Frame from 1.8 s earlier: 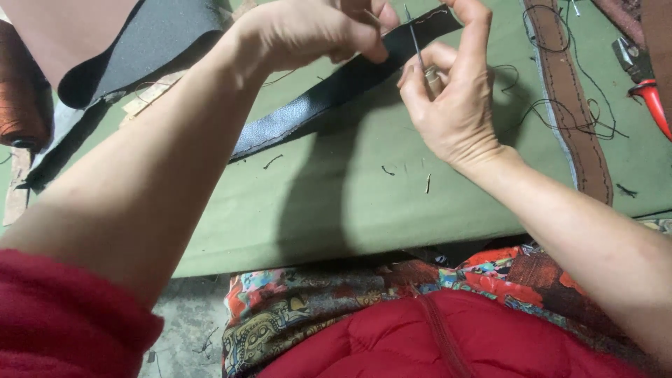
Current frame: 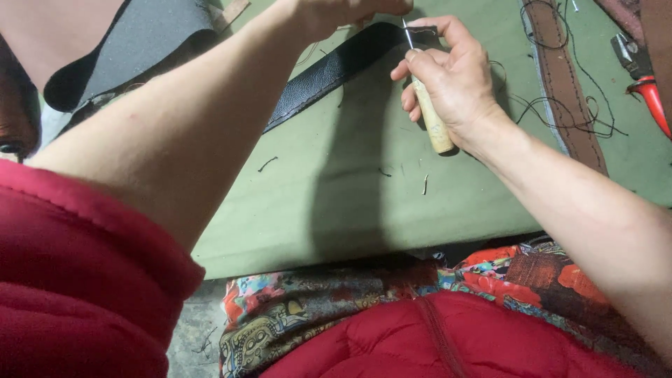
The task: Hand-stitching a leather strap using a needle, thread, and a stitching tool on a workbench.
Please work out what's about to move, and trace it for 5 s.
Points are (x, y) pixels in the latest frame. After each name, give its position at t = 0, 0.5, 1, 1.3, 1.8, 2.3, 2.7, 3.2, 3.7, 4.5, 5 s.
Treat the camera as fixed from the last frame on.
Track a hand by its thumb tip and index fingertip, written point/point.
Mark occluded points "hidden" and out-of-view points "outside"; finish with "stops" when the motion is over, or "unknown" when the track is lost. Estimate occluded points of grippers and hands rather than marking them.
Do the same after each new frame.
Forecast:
black leather strap: (294, 94) (282, 104) (289, 104) (298, 102) (306, 103) (317, 104) (326, 103) (332, 101) (328, 101) stops
wooden-handled stitching awl: (428, 105) (431, 101) (432, 101) (430, 99) (425, 101) (425, 92) (426, 80) (429, 65) (437, 63) (433, 56) (436, 61)
thin brown sewing thread: hidden hidden (298, 70) (191, 85) (217, 83) (228, 82) (238, 81) stops
right hand: (409, 54)/(410, 30) (414, 51)/(420, 32) (413, 53)/(418, 30) (412, 52)/(417, 28) (406, 53)/(412, 24) (405, 41)/(435, 15) (413, 33)/(441, 4) (418, 27)/(410, 24) (417, 33)/(411, 21) (415, 27)/(419, 24) (402, 18)/(414, 25)

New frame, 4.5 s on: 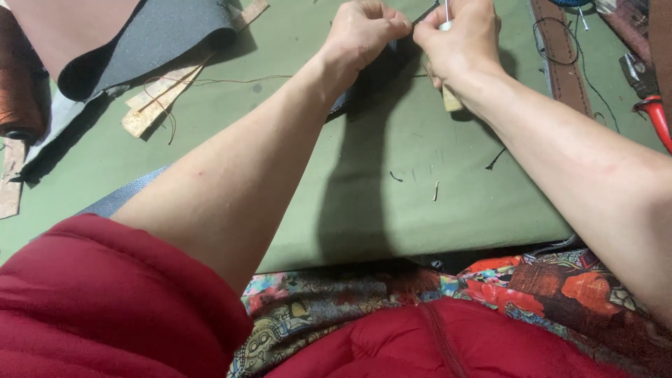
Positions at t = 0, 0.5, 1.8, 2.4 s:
left hand: (406, 28)/(404, 32) (408, 23)/(404, 30) (403, 22)/(403, 29) (396, 31)/(424, 22)
right hand: (432, 34)/(437, 31) (421, 25)/(432, 32) (429, 14)/(441, 21) (424, 25)/(427, 20)

